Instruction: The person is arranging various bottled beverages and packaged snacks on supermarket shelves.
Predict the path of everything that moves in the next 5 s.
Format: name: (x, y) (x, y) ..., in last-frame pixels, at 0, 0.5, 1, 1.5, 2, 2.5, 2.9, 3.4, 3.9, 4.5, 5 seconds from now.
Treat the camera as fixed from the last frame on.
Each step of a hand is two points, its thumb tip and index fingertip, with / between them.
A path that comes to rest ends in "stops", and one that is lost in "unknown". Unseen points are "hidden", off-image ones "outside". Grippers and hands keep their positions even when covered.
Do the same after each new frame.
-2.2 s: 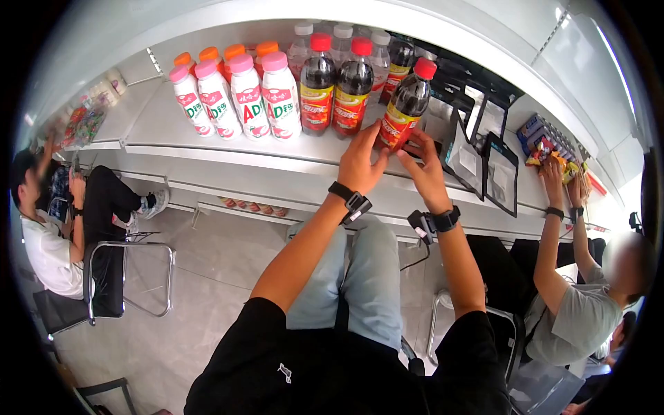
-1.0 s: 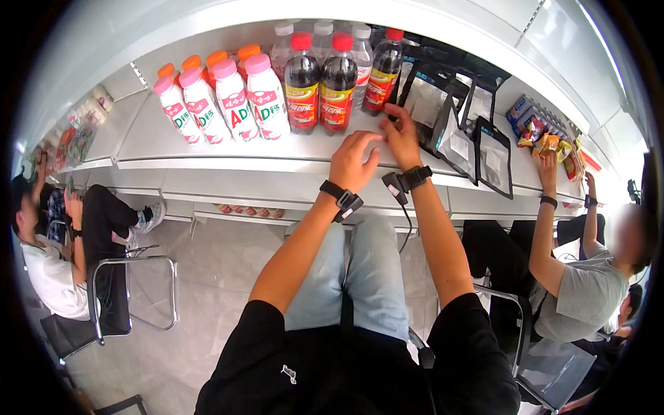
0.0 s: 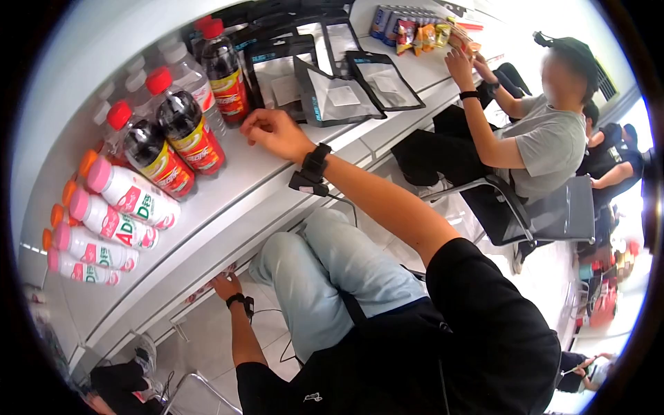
cola bottle with red cap: hidden (224, 277) (252, 317) (324, 303) (255, 111) (232, 97) stops
cola bottle with red cap: hidden hidden hidden hidden hidden hidden hidden hidden hidden (227, 289) (253, 341)
left hand: (228, 271)/(217, 267) (228, 269)/(217, 267) (245, 311)/(237, 308) (300, 311)/(289, 302) (257, 254)/(254, 245) (243, 289)/(242, 285) (232, 290)/(213, 284) (223, 287)/(209, 283) (213, 274)/(205, 274) (228, 291)/(220, 292) (251, 347)/(225, 339)
right hand: (250, 132)/(245, 133) (250, 133)/(246, 134) (255, 130)/(248, 130) (301, 271)/(286, 225) (264, 151)/(270, 111) (256, 144)/(262, 105) (259, 142)/(263, 109) (262, 145)/(260, 117) (257, 145)/(260, 111) (260, 140)/(268, 106) (275, 286)/(255, 247)

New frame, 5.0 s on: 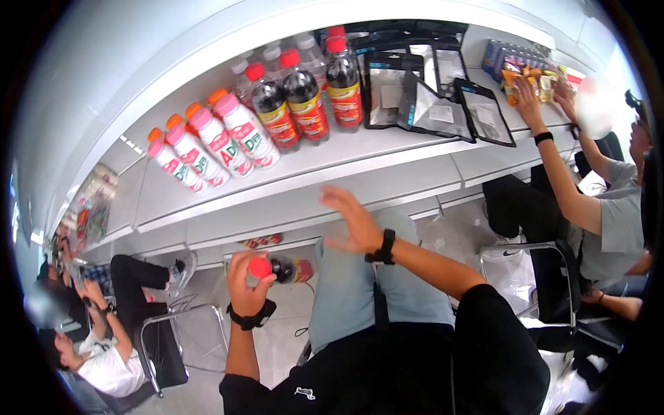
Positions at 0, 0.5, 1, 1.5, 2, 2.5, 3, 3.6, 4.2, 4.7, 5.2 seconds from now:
cola bottle with red cap: (343, 88) (343, 88) (343, 88) (343, 88) (343, 88) (356, 82) (362, 83) stops
cola bottle with red cap: (282, 270) (346, 147) (350, 101) (335, 102) (334, 101) (335, 96) (334, 89) stops
left hand: (277, 274)/(261, 256) (349, 130)/(331, 107) (347, 141)/(333, 123) (337, 145)/(320, 128) (333, 153)/(320, 133) (344, 158)/(332, 134) (351, 146)/(330, 123) (296, 249)/(297, 243) (264, 242)/(250, 236) (276, 238)/(273, 233) (272, 237)/(259, 234)
right hand: (325, 238)/(323, 200) (348, 193)/(365, 144) (352, 146)/(369, 109) (344, 151)/(357, 116) (337, 148)/(353, 116) (337, 139)/(370, 104) (340, 125)/(380, 94) (362, 132)/(366, 122) (358, 135)/(358, 134) (359, 136)/(360, 136) (300, 256)/(295, 253)

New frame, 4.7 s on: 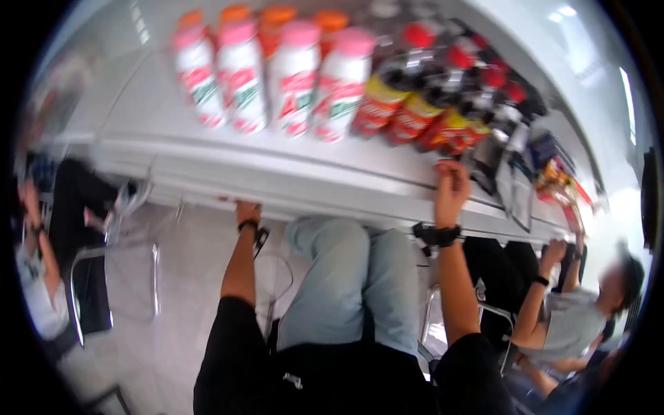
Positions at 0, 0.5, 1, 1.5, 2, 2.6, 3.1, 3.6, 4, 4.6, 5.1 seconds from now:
cola bottle with red cap: hidden hidden hidden (262, 225) (409, 316) (490, 149) stops
left hand: (259, 204)/(257, 196) (255, 202)/(241, 192) (247, 193)/(233, 187) (254, 228)/(250, 218) (390, 328)/(407, 297) (455, 185)/(462, 148) (449, 180)/(451, 160) (261, 242)/(260, 234) (235, 202)/(224, 192) (234, 194)/(226, 188) (258, 241)/(250, 230)
right hand: (443, 165)/(442, 165) (319, 265)/(313, 258) (326, 280)/(321, 271) (344, 274)/(339, 265) (367, 314)/(380, 270) (463, 184)/(488, 160) (460, 180)/(478, 160) (437, 224)/(432, 218) (308, 278)/(302, 270) (296, 267)/(292, 260) (311, 268)/(306, 250)

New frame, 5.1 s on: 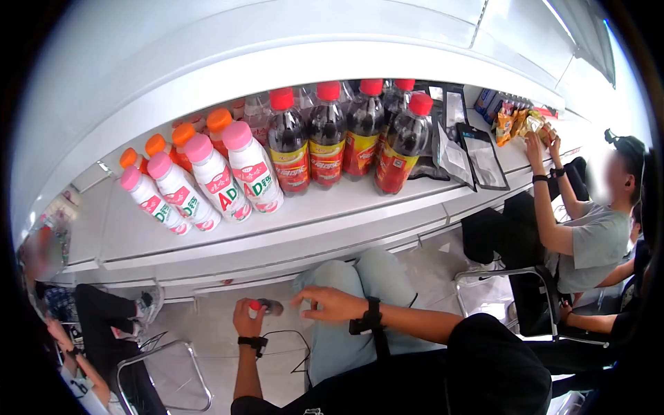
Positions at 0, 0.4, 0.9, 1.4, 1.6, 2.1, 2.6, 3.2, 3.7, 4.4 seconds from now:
cola bottle with red cap: (267, 307) (331, 342) (394, 204) (363, 156) (364, 153) (358, 153) stops
left hand: (264, 308)/(253, 302) (327, 345)/(305, 329) (365, 253)/(355, 206) (367, 203)/(344, 172) (362, 199)/(338, 170) (352, 198)/(334, 172) (320, 290)/(317, 285) (222, 280)/(203, 281) (220, 273)/(212, 274) (264, 328)/(251, 321)
right hand: (305, 316)/(296, 303) (331, 347)/(313, 313) (383, 245)/(401, 196) (366, 220)/(387, 177) (367, 227)/(382, 185) (361, 229)/(370, 191) (358, 287)/(352, 285) (318, 310)/(312, 307) (324, 307)/(318, 303) (330, 323)/(318, 308)

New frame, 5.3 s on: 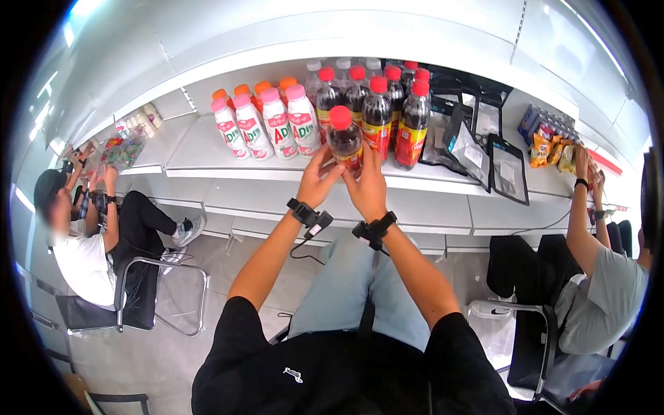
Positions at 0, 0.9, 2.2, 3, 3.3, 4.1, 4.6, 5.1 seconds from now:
cola bottle with red cap: (345, 142) (345, 123) stops
black-edged clear pouch with white label: (469, 151) (469, 151) (469, 151) (472, 150) (469, 127) (460, 122) (459, 119) (464, 124)
left hand: (340, 168)/(331, 143) (343, 162)/(331, 145) (339, 180)/(338, 172) (457, 198)/(456, 163) (475, 178)/(471, 145) (461, 177)/(465, 162) stops
right hand: (345, 170)/(363, 141) (359, 197)/(355, 175) (414, 201)/(418, 175) (493, 168)/(495, 154) (467, 166)/(485, 147) (464, 159)/(473, 140) (462, 157)/(470, 139) (466, 153)/(485, 138)

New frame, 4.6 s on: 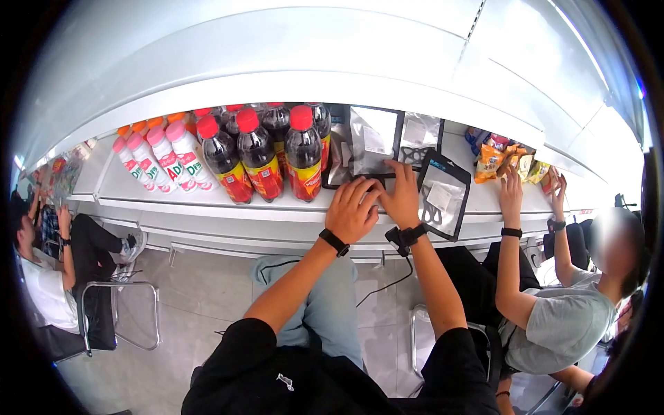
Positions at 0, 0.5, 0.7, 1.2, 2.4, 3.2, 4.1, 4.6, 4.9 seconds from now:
black-edged clear pouch with white label: (373, 140) (381, 144) (381, 143) (378, 147) (373, 148) (389, 186) outside (466, 4) (460, 10)
left hand: (373, 206)/(377, 189) (375, 205)/(376, 189) (373, 207)/(376, 191) (375, 207)/(379, 190) (375, 208)/(380, 200) (351, 243)/(334, 211) outside (436, 5)/outside (439, 0)/outside
right hand: (378, 183)/(390, 161) (385, 178)/(413, 156) (384, 179)/(411, 156) (388, 177)/(409, 156) (388, 177)/(409, 160) (422, 217)/(430, 202) (495, 4)/(491, 12) (484, 15)/(479, 17) (490, 12)/(490, 13)

